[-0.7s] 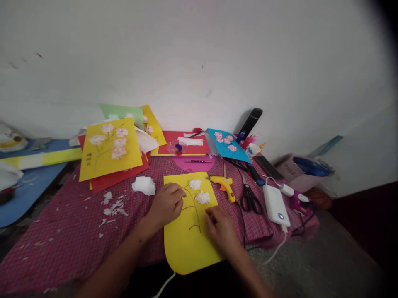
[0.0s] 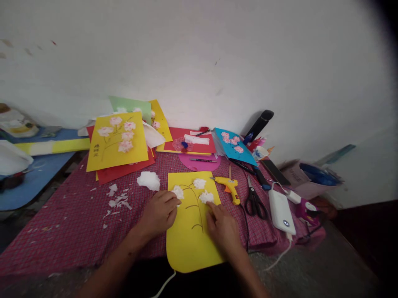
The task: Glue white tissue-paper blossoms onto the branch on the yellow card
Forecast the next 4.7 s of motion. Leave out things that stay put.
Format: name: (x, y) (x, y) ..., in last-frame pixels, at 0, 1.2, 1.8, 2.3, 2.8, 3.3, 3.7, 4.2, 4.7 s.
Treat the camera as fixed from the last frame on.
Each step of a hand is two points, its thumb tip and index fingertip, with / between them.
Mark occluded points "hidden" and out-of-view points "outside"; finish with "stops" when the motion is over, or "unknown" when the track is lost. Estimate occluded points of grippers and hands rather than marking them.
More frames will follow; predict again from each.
left hand: (174, 205)/(181, 205) (185, 213)/(190, 212) (196, 208)/(200, 205) (196, 208)/(201, 203) (198, 209)/(200, 204) (193, 211)/(192, 213) (187, 209)/(189, 213) (196, 211)/(202, 209) (200, 212)/(207, 205)
right hand: (211, 214)/(207, 203) (211, 214)/(208, 206) (208, 215)/(203, 205) (209, 214)/(207, 205) (209, 214)/(207, 205) (209, 217)/(206, 211) (215, 221)/(211, 222) (216, 219)/(211, 220) (214, 214)/(209, 206)

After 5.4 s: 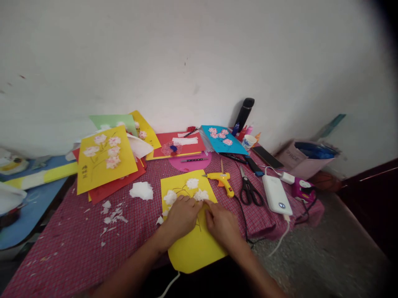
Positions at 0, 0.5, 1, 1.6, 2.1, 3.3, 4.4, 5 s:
yellow hot glue gun: (223, 180) (222, 179) (240, 185) (237, 214) (220, 212) (220, 210) (215, 204) (233, 184)
right hand: (208, 212)/(205, 201) (226, 186)/(229, 186) (236, 196)/(239, 193) (234, 225)/(231, 221) (223, 222)/(221, 220) (220, 217)/(220, 217) (220, 211)/(223, 212) (229, 189)/(228, 192)

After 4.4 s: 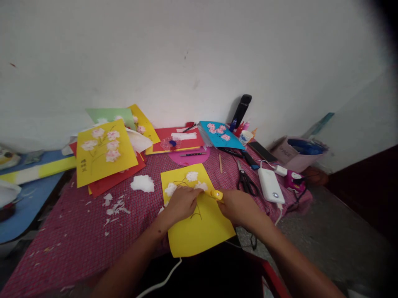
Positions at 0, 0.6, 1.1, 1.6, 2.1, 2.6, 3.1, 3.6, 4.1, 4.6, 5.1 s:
yellow hot glue gun: (215, 195) (231, 175) stops
small white tissue petal: hidden hidden hidden (166, 205) (168, 203) (182, 207) (193, 214) (195, 217) (200, 211) hidden hidden
left hand: (196, 199)/(203, 191) (195, 199)/(202, 192) (179, 194)/(185, 188) (161, 205)/(168, 198) (165, 206)/(164, 209) (178, 210)/(179, 213) (190, 217)/(192, 219) (193, 217)/(194, 217) (196, 210)/(196, 213) (201, 198)/(199, 200) (202, 196)/(199, 199)
right hand: (219, 201)/(222, 201) (228, 180)/(227, 183) (234, 183)/(233, 180) (211, 205)/(208, 206) (210, 208)/(207, 207) (196, 216)/(194, 209) (196, 217)/(194, 217) (196, 216)/(197, 218) (203, 211)/(202, 210) (213, 204)/(210, 204) (209, 202)/(204, 197)

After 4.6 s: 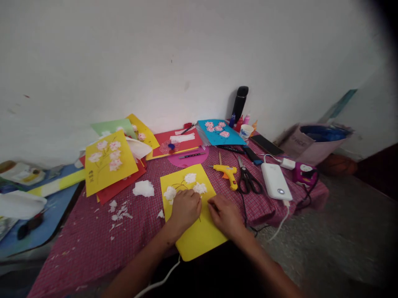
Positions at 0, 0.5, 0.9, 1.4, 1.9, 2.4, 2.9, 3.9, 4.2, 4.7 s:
left hand: (199, 200)/(197, 202) (199, 198)/(198, 201) (199, 200)/(200, 201) (199, 206)/(201, 200) (200, 204)/(203, 200) (198, 205)/(201, 199) (199, 204)/(202, 199) (197, 203)/(199, 200) (197, 203)/(199, 200) (190, 205)/(192, 206)
right hand: (211, 205)/(209, 206) (207, 203)/(203, 198) (207, 202)/(203, 196) (208, 203)/(204, 194) (209, 203)/(204, 199) (209, 203)/(205, 199) (209, 203)/(204, 198) (207, 203)/(203, 196) (207, 203)/(203, 196) (210, 204)/(205, 200)

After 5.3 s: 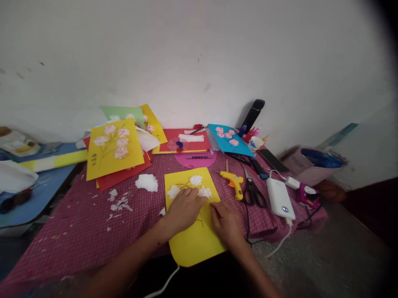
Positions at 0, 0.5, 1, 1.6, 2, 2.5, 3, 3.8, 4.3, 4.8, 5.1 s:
small torn white tissue scrap: (162, 212) (162, 212) (162, 212) (162, 212) (162, 212) (162, 212) (162, 212) (151, 207) (144, 205) stops
left hand: (199, 206)/(204, 201) (198, 204)/(205, 200) (114, 237)/(123, 230) (153, 212)/(159, 214) (147, 206)/(154, 199) (174, 207)/(174, 208) (174, 208)/(174, 209) (165, 215)/(164, 216) (135, 223)/(145, 214) (157, 242)/(166, 226) (164, 259)/(179, 245)
right hand: (215, 209)/(209, 206) (214, 209)/(209, 207) (213, 210)/(210, 207) (213, 210)/(210, 207) (213, 210)/(210, 208) (214, 210)/(210, 207) (214, 211)/(210, 207) (213, 211)/(210, 208) (213, 211)/(211, 208) (215, 227)/(211, 221) (216, 236)/(208, 228)

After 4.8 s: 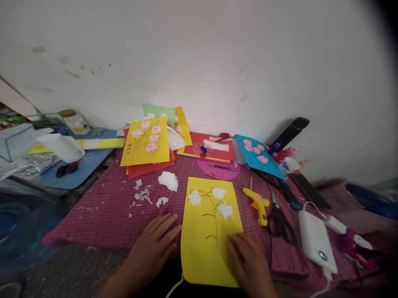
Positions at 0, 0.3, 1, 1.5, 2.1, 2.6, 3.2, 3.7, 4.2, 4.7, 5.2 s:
yellow card with drawn branch and white blossoms: (212, 227) (213, 226) (210, 226) (212, 229) (214, 223) (211, 219) (210, 216) (211, 213) (210, 210) stops
left hand: (171, 242)/(182, 228) (175, 262)/(192, 253) outside (187, 268)/(199, 266) (189, 269)/(190, 278) (187, 270)/(184, 282) (177, 259)/(186, 251) (186, 256)/(196, 235) (187, 248)/(196, 230) (200, 243)/(207, 219) (198, 240)/(204, 217)
right hand: (233, 247)/(229, 239) (232, 258)/(225, 245) (235, 270)/(229, 257) (245, 287)/(239, 273) (243, 279)/(232, 260) (240, 263)/(231, 249) (230, 270)/(226, 248) (237, 253)/(236, 237) (232, 238)/(230, 224) (221, 230)/(220, 212) (222, 231)/(222, 214)

